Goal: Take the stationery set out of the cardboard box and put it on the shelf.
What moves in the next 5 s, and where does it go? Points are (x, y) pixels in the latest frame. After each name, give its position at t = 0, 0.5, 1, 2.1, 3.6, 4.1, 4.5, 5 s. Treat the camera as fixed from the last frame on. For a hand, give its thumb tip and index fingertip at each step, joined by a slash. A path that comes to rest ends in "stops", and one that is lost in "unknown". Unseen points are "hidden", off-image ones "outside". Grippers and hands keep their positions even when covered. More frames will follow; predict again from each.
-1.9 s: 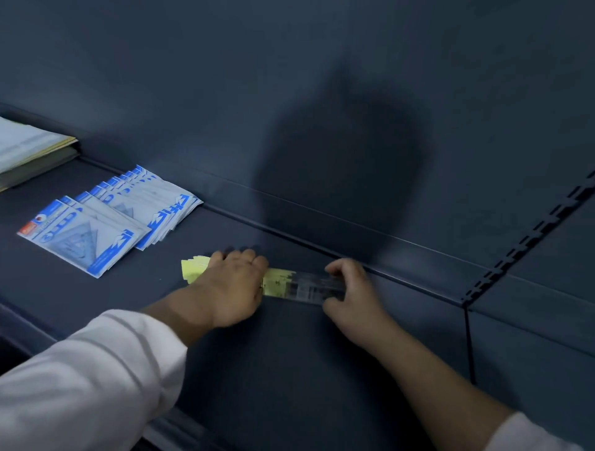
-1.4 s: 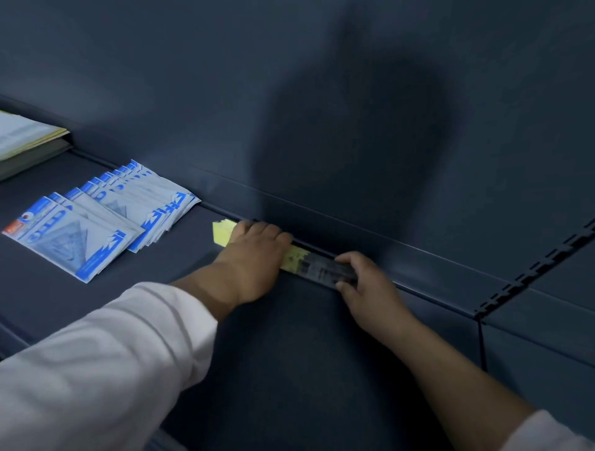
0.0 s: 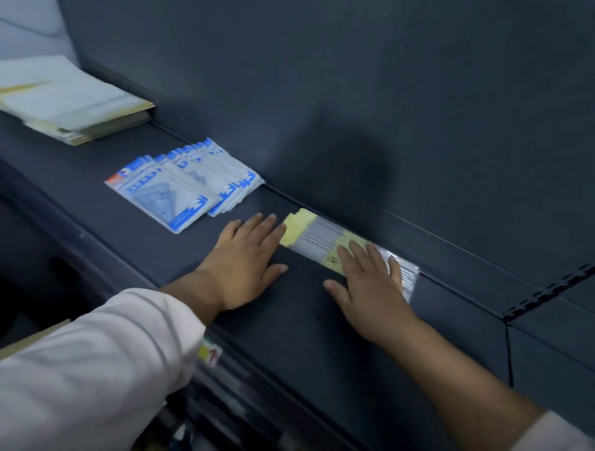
blue and white set square pack: hidden hidden outside (43, 447) outside outside (58, 213) (147, 201)
left hand: (287, 264)/(285, 220) (21, 337)/(28, 309) outside outside/(17, 450) outside outside outside/(3, 233) (2, 236)/(20, 229)
right hand: (326, 275)/(340, 241) (92, 328)/(107, 281) outside outside/(59, 438) outside outside (108, 234)/(101, 226) (168, 193)/(178, 178)

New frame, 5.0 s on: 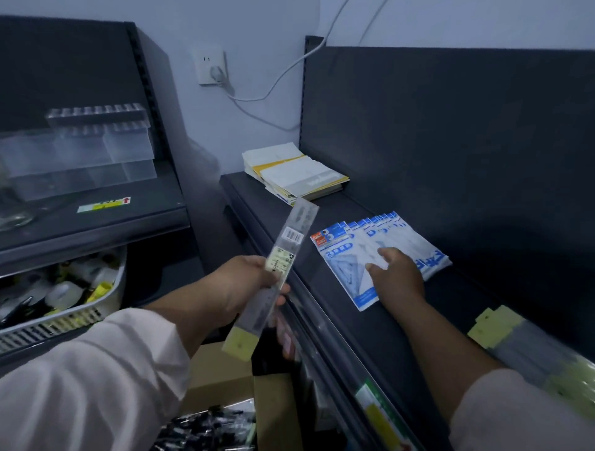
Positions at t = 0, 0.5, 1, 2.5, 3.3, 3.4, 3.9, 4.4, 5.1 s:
single clear ruler with yellow tab: (273, 277) (370, 283) (438, 340) outside hidden hidden hidden hidden hidden
left hand: (277, 278)/(285, 275) (328, 285)/(356, 294) (412, 341)/(418, 302) (447, 363)/(450, 315) (174, 362)/(171, 323) (162, 378)/(160, 340) (162, 427)/(159, 400) (193, 433)/(188, 406) (189, 438)/(183, 411)
right hand: (370, 262)/(377, 250) (422, 261)/(402, 280) (525, 390)/(532, 379) (499, 370)/(499, 349) (232, 365)/(234, 330) (222, 377)/(226, 343) (223, 412)/(231, 395) (231, 423)/(243, 398) (226, 420)/(234, 409)

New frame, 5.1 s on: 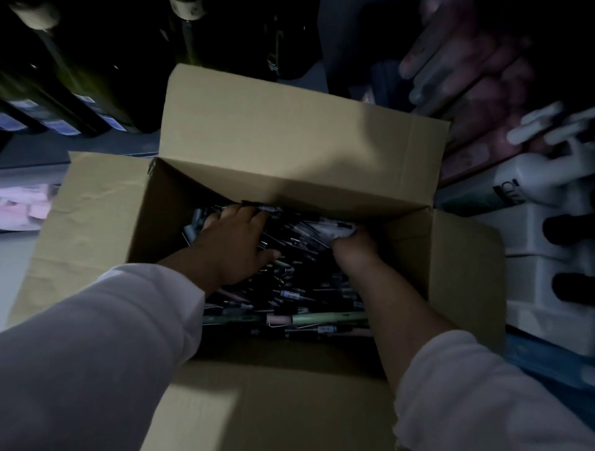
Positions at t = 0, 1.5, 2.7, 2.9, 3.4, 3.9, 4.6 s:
left hand: (281, 248)/(270, 203) (286, 209)/(271, 227) unknown
right hand: (331, 240)/(339, 226) (381, 233)/(376, 220) unknown

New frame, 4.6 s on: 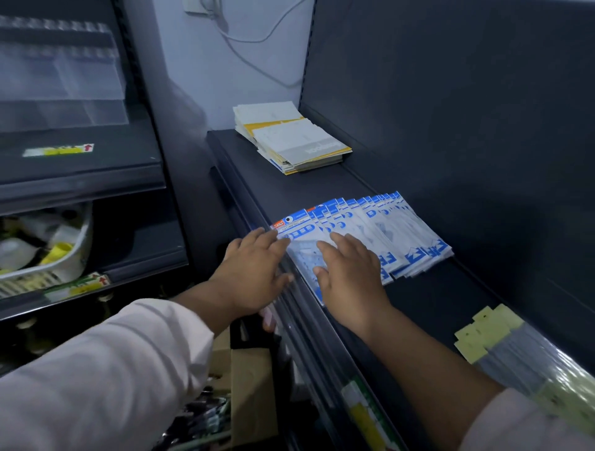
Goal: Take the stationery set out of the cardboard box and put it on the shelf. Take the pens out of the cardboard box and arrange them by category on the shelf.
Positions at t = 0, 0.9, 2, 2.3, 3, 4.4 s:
pink pen: hidden hidden hidden (167, 448) (132, 399) hidden
light green pen: (184, 444) (184, 444) (185, 442) (188, 427) (191, 387) hidden
left hand: (296, 271)/(290, 228) (60, 426)/(70, 379) (145, 447)/(154, 411) (143, 435)/(148, 409) (139, 368)/(143, 369) unknown
right hand: (316, 263)/(318, 236) (139, 423)/(153, 378) (184, 450)/(184, 418) (185, 441)/(188, 421) (175, 369)/(176, 370) unknown

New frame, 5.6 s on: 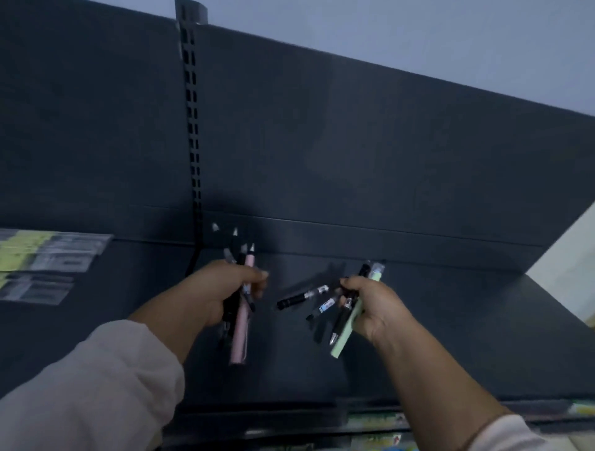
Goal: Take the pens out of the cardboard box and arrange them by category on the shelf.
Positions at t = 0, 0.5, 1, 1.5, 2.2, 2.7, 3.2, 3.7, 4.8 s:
pink pen: (243, 309) (253, 312) (306, 302) (326, 300) (263, 317) (303, 307) (305, 318) (260, 320) (311, 319)
light green pen: (356, 312) (334, 283) (387, 284) (400, 291) (306, 254) (362, 263) (349, 282) (331, 283) (405, 286)
black pen: (303, 298) (297, 263) (308, 268) stops
black pen: (347, 309) (327, 285) (383, 284) (397, 278) (293, 256) (312, 255) stops
black pen: hidden hidden hidden hidden (262, 279) (312, 284) (329, 306) (288, 288) (293, 259)
black pen: (230, 307) (242, 297) (301, 287) (326, 278) (254, 300) (297, 283) (304, 301) (252, 303) (312, 302)
clear pen with black grip: (324, 308) (328, 273) (391, 258) (409, 263) stops
clear pen with black grip: (227, 253) (210, 270) (265, 261) (291, 251) (213, 271) (265, 260) (280, 268) (216, 272) (351, 289)
left hand: (269, 277)/(266, 279) (269, 278)/(266, 281) (322, 268)/(319, 272) (347, 266)/(348, 268) (275, 278)/(277, 278) (318, 274)/(322, 273) (332, 280)/(332, 279) (276, 279)/(274, 282) (328, 266)/(332, 285)
right hand: (338, 287)/(340, 280) (324, 266)/(326, 263) (376, 261)/(380, 263) (387, 276)/(385, 266) (306, 269)/(296, 259) (363, 268)/(350, 265) (321, 259)/(317, 251) (317, 264)/(317, 259) (384, 264)/(384, 261)

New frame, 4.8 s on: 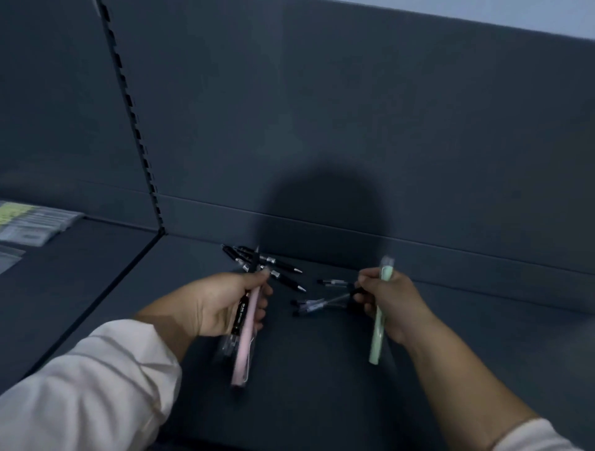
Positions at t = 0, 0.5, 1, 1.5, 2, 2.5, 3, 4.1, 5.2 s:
pink pen: (247, 333) (219, 342) (139, 331) (160, 329) (183, 302) (259, 279) (322, 306) (521, 317) (526, 316)
light green pen: (380, 312) (295, 306) (289, 290) (283, 304) (342, 298) (408, 329) (385, 311) (540, 334) (537, 328)
black pen: (240, 314) (212, 335) (230, 267) (237, 283) (243, 299) (268, 305) hidden (270, 290) (270, 290)
clear pen with black grip: (337, 283) (337, 283) (337, 283) (337, 283) (337, 283) (337, 283) hidden (409, 313) (394, 298)
clear pen with black grip: (324, 302) (324, 311) (324, 320) (324, 320) (324, 320) (324, 320) (324, 320) (311, 317) (341, 305)
clear pen with black grip: (226, 344) (227, 306) (228, 275) (226, 270) (281, 263) (349, 294) (344, 290) (377, 300) (365, 285)
clear pen with black grip: hidden hidden (250, 289) (245, 292) (302, 280) (349, 285) (331, 281) (331, 281) (325, 273)
left hand: (273, 272)/(273, 297) (264, 325)/(270, 313) (187, 315)/(195, 301) (210, 272)/(211, 280) (219, 276)/(216, 273) (257, 298)/(261, 290) (328, 269)/(333, 270) (393, 316)/(362, 276) (351, 309)/(324, 269)
right hand: (359, 279)/(358, 274) (255, 279)/(260, 279) (268, 257)/(273, 260) (267, 272)/(271, 273) (322, 263)/(329, 263) (382, 292)/(395, 287) (363, 282)/(358, 267) (479, 317)/(476, 295) (372, 322)/(373, 271)

